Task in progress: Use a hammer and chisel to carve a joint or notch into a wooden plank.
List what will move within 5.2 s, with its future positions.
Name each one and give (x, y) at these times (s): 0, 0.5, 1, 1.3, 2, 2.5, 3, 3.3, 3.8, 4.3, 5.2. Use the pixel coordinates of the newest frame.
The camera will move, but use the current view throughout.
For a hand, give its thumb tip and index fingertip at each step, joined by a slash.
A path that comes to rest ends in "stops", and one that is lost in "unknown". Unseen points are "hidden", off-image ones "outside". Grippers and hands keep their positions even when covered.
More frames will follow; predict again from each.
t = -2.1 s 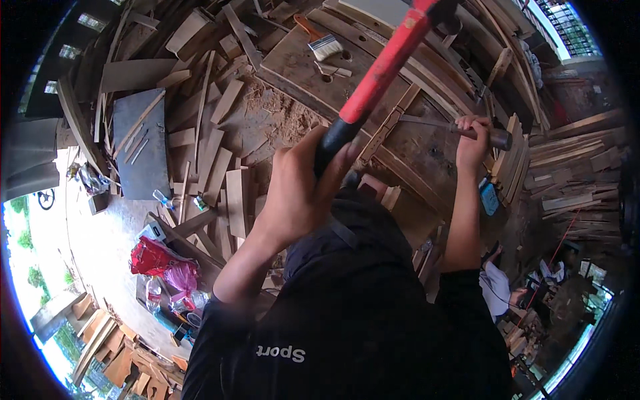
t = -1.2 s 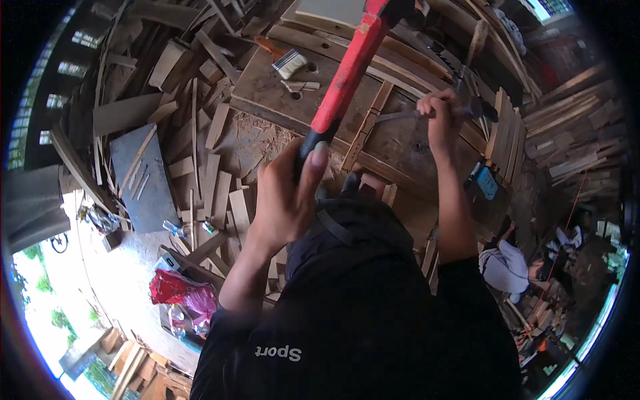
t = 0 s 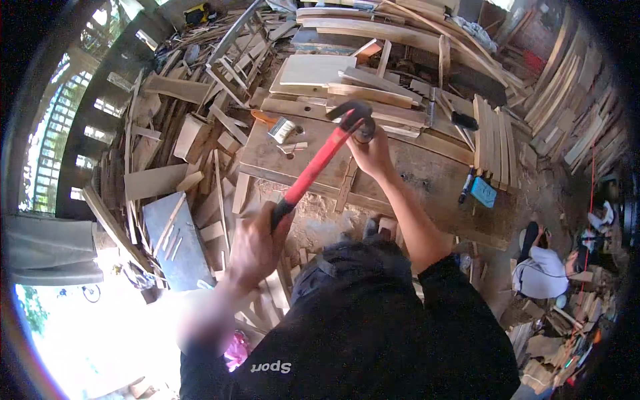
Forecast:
red-handled claw hammer: (305, 180) (281, 152) (279, 151) (292, 166) (314, 168) (315, 164) (310, 166) (314, 159) (313, 176) (317, 208) (411, 242)
wooden-handled chisel: (365, 132) (374, 143) (389, 146) (405, 151) (401, 163) (407, 150) (401, 156) (387, 128) (328, 113) (325, 118) (361, 127)
left hand: (287, 217)/(278, 217) (266, 195)/(273, 205) (273, 185)/(281, 202) (289, 189)/(298, 206) (315, 179)/(317, 199) (317, 173)/(317, 191) (310, 174)/(310, 188) (318, 173)/(306, 175) (341, 125)/(341, 101) (336, 123)/(332, 109) (351, 112)/(350, 102)
right hand: (345, 135)/(354, 138) (371, 127)/(372, 133) (398, 133)/(405, 134) (424, 142)/(425, 140) (420, 165)/(415, 160) (424, 141)/(418, 144) (422, 150)/(417, 149) (368, 123)/(371, 127) (314, 185)/(325, 168) (306, 158)/(312, 151) (406, 246)/(412, 234)

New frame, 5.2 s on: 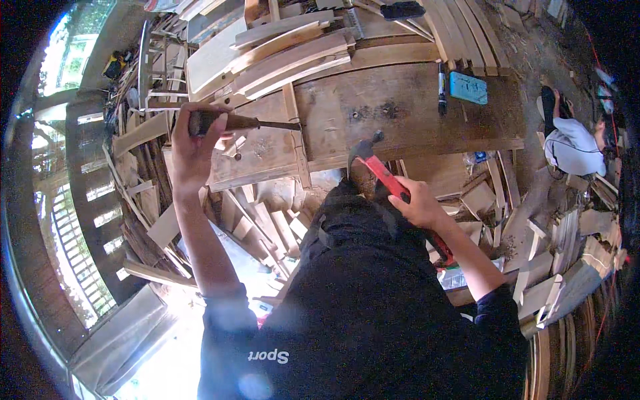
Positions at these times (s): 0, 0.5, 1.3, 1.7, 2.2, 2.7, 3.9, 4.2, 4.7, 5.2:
red-handled claw hammer: (396, 190) (394, 178) (386, 172) (401, 165) (407, 142) (307, 137) (307, 138) (308, 139) (304, 145) (312, 144)
wooden-handled chisel: (245, 123) (248, 112) (257, 65) (269, 74) (285, 86) (268, 90) (257, 95) (261, 94) (263, 99) (270, 100)
left hand: (222, 119)/(216, 107) (236, 103)/(227, 93) (278, 53)/(273, 61) (289, 64)/(280, 70) (304, 81)/(292, 78) (287, 86)/(279, 84) (278, 82)/(268, 86) (286, 82)/(273, 74) (287, 87)/(271, 81) (292, 91)/(281, 82)
right hand: (391, 199)/(394, 178) (386, 185)/(391, 168) (378, 179)/(386, 169) (388, 179)/(398, 164) (398, 156)/(395, 153) (305, 151)/(330, 130) (290, 150)/(323, 129) (290, 153)/(326, 137) (296, 159)/(330, 153) (306, 158)/(336, 155)

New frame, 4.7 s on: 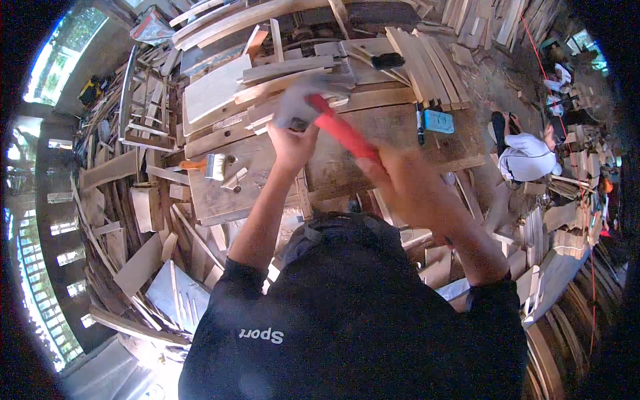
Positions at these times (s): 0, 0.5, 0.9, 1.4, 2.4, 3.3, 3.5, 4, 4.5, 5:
red-handled claw hammer: (364, 150) (366, 151) (412, 143) (380, 141) (404, 165) (400, 140) (391, 163) (382, 156) (380, 143) (379, 146)
wooden-handled chisel: (297, 124) (301, 126) (263, 133) (301, 122) (281, 136) (264, 156) (247, 168) (217, 187) (226, 194) (226, 206)
left hand: (320, 115)/(305, 109) (322, 119)/(312, 111) (277, 117)/(273, 124) (320, 122)/(311, 118) (304, 126)/(297, 129) (265, 139)/(263, 142) (220, 158)/(215, 163) (178, 188)/(184, 191) (201, 190)/(199, 195) (203, 204)/(203, 207)
right hand: (366, 156)/(377, 158) (367, 159)/(378, 162) (409, 146)/(405, 170) (374, 155)/(383, 154) (401, 167)/(401, 180) (397, 149)/(397, 169) (389, 160)/(392, 175) (374, 151)/(378, 166) (375, 141)/(384, 141) (306, 168)/(307, 159)

